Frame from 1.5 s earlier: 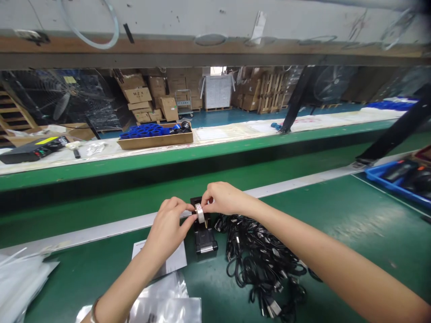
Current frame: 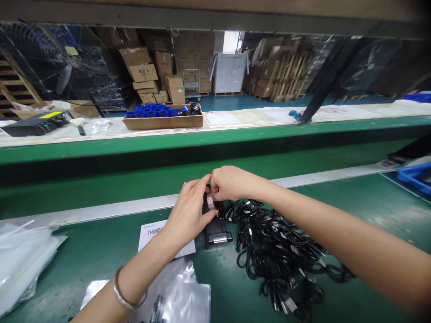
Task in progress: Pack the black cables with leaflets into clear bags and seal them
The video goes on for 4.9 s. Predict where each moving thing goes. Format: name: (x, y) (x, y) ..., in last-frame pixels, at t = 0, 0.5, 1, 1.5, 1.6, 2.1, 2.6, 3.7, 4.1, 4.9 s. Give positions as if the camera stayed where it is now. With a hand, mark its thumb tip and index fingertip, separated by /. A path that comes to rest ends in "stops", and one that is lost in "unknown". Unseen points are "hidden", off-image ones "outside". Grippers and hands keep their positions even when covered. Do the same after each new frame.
left hand: (214, 209)/(212, 177) (214, 211)/(213, 174) (215, 212)/(211, 177) (213, 215)/(209, 179) (214, 215)/(209, 180) (211, 212)/(209, 179) (213, 214)/(213, 189) (216, 216)/(214, 193) (218, 212)/(213, 192) (217, 212)/(208, 182)

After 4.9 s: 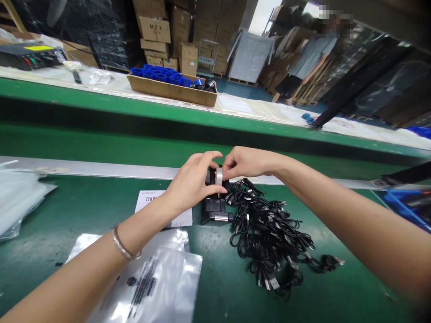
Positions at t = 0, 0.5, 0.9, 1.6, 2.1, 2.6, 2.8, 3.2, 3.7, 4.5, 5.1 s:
left hand: (225, 190)/(223, 157) (226, 191)/(222, 157) (222, 192)/(219, 159) (224, 194)/(215, 177) (221, 194)/(218, 178) (222, 195)/(220, 177) (222, 195)/(221, 176) (222, 195)/(219, 176) (222, 194)/(220, 177) (218, 193)/(220, 177) (218, 191)/(219, 173)

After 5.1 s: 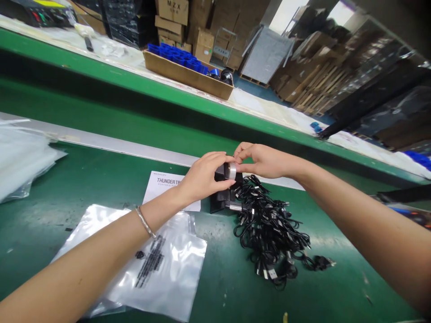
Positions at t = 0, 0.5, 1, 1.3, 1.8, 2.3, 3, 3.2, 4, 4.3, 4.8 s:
left hand: (233, 181)/(236, 164) (233, 181)/(236, 165) (234, 182)/(237, 165) (234, 182)/(237, 163) (231, 180)/(239, 162) (232, 182)/(236, 167) (230, 181)/(237, 168) (229, 181)/(236, 168) (227, 182)/(233, 170) (227, 183)/(233, 170) (237, 180)/(247, 167)
right hand: (234, 170)/(235, 173) (234, 170)/(237, 172) (234, 169)/(238, 171) (234, 169)/(237, 171) (233, 170)/(239, 172) (234, 170)/(237, 173) (236, 170)/(236, 173) (238, 189)/(230, 173) (240, 187)/(236, 173) (237, 188)/(232, 173) (273, 166)/(262, 164)

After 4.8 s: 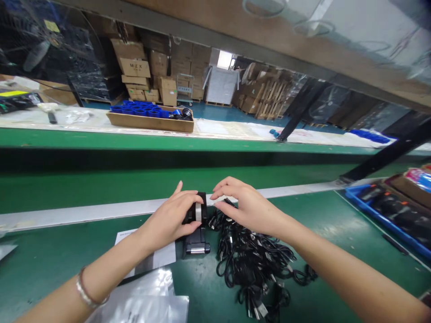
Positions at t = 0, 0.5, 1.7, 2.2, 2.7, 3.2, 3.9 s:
small roll of clear tape: (198, 212) (160, 230) (154, 246) (195, 226) (203, 227) (204, 222) (203, 206)
short wooden stick: hidden hidden (191, 223) (203, 223) (198, 230) (199, 216) (199, 202)
left hand: (198, 221)/(204, 206) (160, 232)/(148, 204) (150, 249)/(152, 218) (191, 236)/(184, 209) (183, 235)/(198, 230) (197, 227)/(205, 221) (200, 213)/(199, 201)
right hand: (220, 202)/(212, 201) (200, 221)/(197, 207) (193, 217)/(197, 220) (206, 216)/(207, 218) (212, 231)/(212, 226) (206, 222)/(208, 215) (209, 201)/(205, 206)

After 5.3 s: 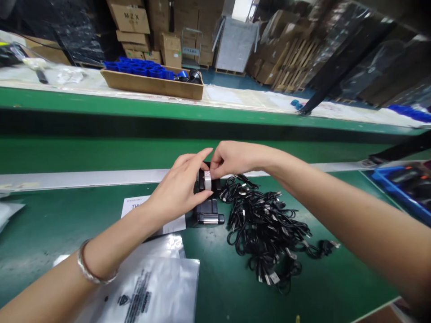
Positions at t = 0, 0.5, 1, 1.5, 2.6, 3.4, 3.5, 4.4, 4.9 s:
left hand: (210, 188)/(214, 149) (208, 192)/(212, 149) (208, 191)/(216, 148) (207, 192)/(217, 153) (204, 193)/(206, 183) (204, 194)/(210, 173) (204, 193)/(211, 171) (211, 199)/(210, 165) (211, 195)/(216, 181)
right hand: (214, 175)/(218, 178) (210, 177)/(215, 175) (212, 179)/(217, 179) (213, 178)/(216, 181) (218, 195)/(211, 187) (210, 187)/(208, 177) (211, 186)/(210, 179) (231, 199)/(225, 177) (221, 193)/(217, 181)

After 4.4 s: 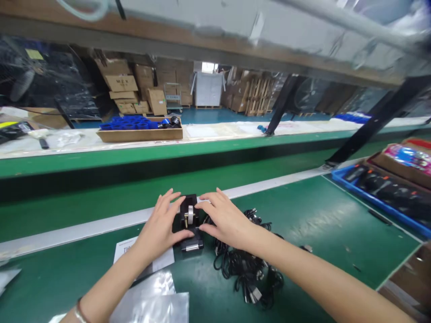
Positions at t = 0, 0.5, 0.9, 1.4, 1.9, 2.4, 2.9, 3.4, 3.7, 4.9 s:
small roll of clear tape: (190, 215) (189, 218) (190, 211) (189, 214) (187, 219) (189, 218) (188, 218) (186, 224) (187, 218) (187, 225)
left hand: (190, 229)/(187, 200) (189, 226)/(192, 213) (189, 219)/(192, 207) (190, 222)/(187, 213) (189, 223)/(188, 215) (192, 229)/(189, 212) (182, 219)/(187, 209) (188, 213)/(191, 216) (189, 238)/(180, 202) (195, 258)/(199, 264)
right hand: (203, 227)/(197, 209) (197, 223)/(192, 213) (192, 215)/(190, 209) (191, 216)/(192, 216) (191, 213)/(192, 219) (190, 201)/(194, 204) (190, 208)/(185, 207) (187, 212)/(187, 216) (193, 207)/(193, 211) (199, 280)/(194, 281)

